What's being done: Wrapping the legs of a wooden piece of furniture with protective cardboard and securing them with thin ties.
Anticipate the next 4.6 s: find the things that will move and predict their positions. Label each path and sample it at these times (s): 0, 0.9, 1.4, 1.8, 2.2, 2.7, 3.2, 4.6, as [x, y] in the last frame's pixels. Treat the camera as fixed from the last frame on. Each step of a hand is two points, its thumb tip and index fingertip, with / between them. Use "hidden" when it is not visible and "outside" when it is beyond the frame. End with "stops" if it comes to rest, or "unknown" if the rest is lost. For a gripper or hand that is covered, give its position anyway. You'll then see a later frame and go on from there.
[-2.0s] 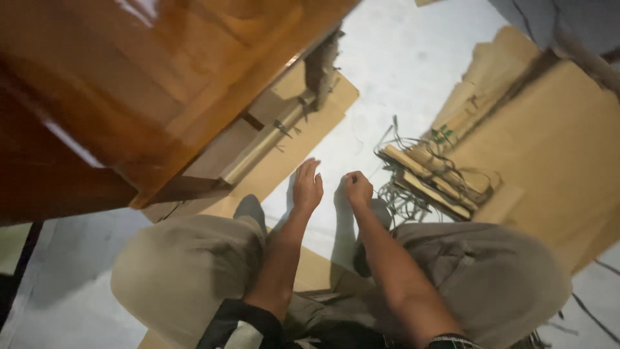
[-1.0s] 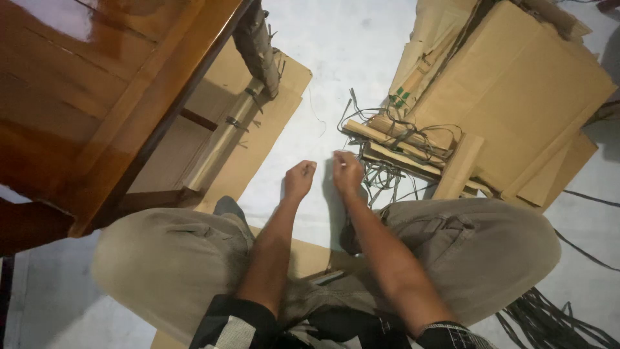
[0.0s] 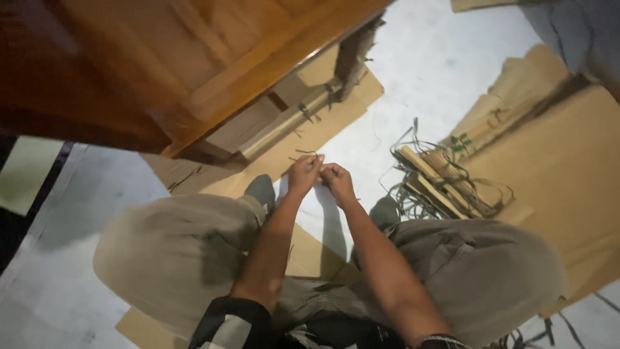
thin dark tie strip: [319, 165] [287, 149] [283, 146] [285, 136] [284, 135] [280, 128] [281, 129] [288, 134]
left hand: [321, 159]/[322, 159] [278, 135]/[266, 133] [273, 121]/[265, 121] [253, 122]/[254, 116] [276, 115]/[268, 109] [294, 140]/[295, 137] [301, 145]/[302, 142] [278, 127]/[276, 122]
right hand: [321, 169]/[319, 169] [283, 139]/[279, 136] [280, 135]/[279, 132] [283, 132]/[282, 132] [289, 143]/[287, 143] [295, 138]/[291, 133] [293, 139]/[291, 136] [302, 141]/[300, 133]

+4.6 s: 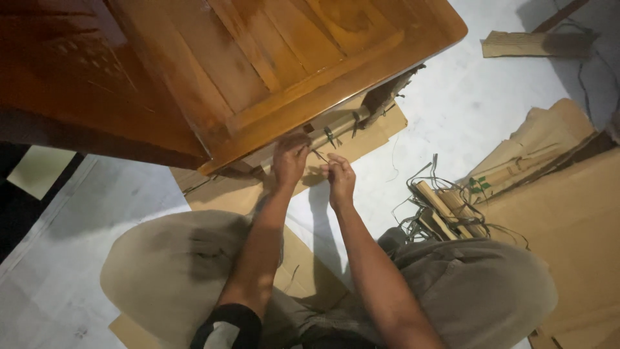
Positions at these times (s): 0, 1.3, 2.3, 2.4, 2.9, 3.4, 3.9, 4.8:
thin dark tie strip: [318, 155] [313, 149] [313, 149] [314, 149] [311, 148] [309, 144] [312, 147] [312, 151]
left hand: [309, 147]/[308, 142] [309, 150]/[307, 147] [301, 146]/[300, 142] [297, 144]/[292, 139] [292, 138]/[287, 135] [297, 140]/[295, 135] [313, 148]/[310, 145] [310, 151]/[310, 147]
right hand: [330, 164]/[329, 155] [319, 153]/[319, 152] [320, 151]/[320, 153] [321, 151]/[321, 154] [320, 156]/[320, 162] [320, 159]/[317, 160] [312, 155]/[313, 148] [317, 151]/[319, 151]

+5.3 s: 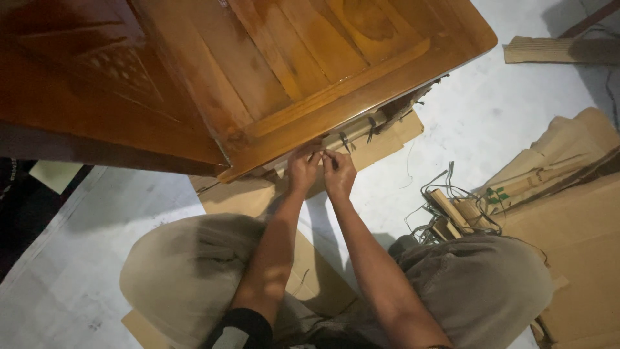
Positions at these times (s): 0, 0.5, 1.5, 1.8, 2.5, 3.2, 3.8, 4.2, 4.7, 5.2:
thin dark tie strip: hidden hidden hidden hidden hidden hidden [422, 222] [418, 219] [396, 195] [355, 181]
left hand: [322, 152]/[323, 150] [319, 156]/[318, 152] [315, 153]/[317, 147] [313, 153]/[314, 145] [321, 152]/[312, 138] [371, 192]/[376, 183] [382, 206]/[385, 203] [377, 204]/[380, 202] [389, 197]/[388, 196] [345, 160]/[343, 160]
right hand: [324, 157]/[326, 154] [326, 157]/[325, 152] [323, 162]/[324, 162] [327, 164]/[328, 165] [344, 176]/[345, 174] [395, 205]/[394, 201] [419, 227]/[419, 224] [417, 225]/[416, 223] [398, 198]/[406, 193] [365, 197]/[365, 196]

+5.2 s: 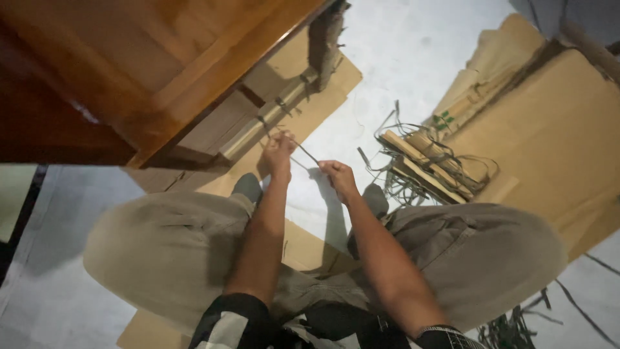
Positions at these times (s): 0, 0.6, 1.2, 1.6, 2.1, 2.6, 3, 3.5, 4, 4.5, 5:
thin dark tie strip: [307, 153] [271, 169] [257, 166] [251, 163] [247, 155] [244, 152] stops
left hand: [291, 134]/[290, 135] [240, 148]/[234, 140] [238, 153]/[232, 153] [236, 139]/[234, 138] [237, 135]/[234, 133] [231, 142]/[232, 137] [238, 144]/[241, 139] [236, 145]/[240, 139] [237, 147]/[239, 142] [238, 146]/[242, 143] [238, 153]/[239, 147]
right hand: [320, 166]/[320, 165] [292, 177]/[292, 182] [249, 150]/[245, 149] [245, 152]/[240, 148] [242, 151]/[239, 149] [249, 157]/[249, 152] [249, 161]/[242, 152] [244, 159]/[242, 155] [241, 158]/[237, 155] [240, 150]/[241, 150] [244, 146]/[248, 144]

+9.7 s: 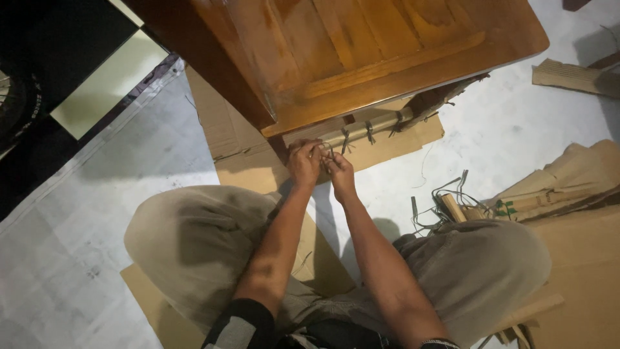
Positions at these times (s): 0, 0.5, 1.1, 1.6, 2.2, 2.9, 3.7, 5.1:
right hand: [325, 160]/[322, 155] [323, 157]/[322, 153] [326, 150]/[328, 149] [325, 150]/[325, 149] [323, 155]/[321, 151] [323, 153]/[321, 150] [321, 156]/[322, 150] [321, 177]/[321, 171]

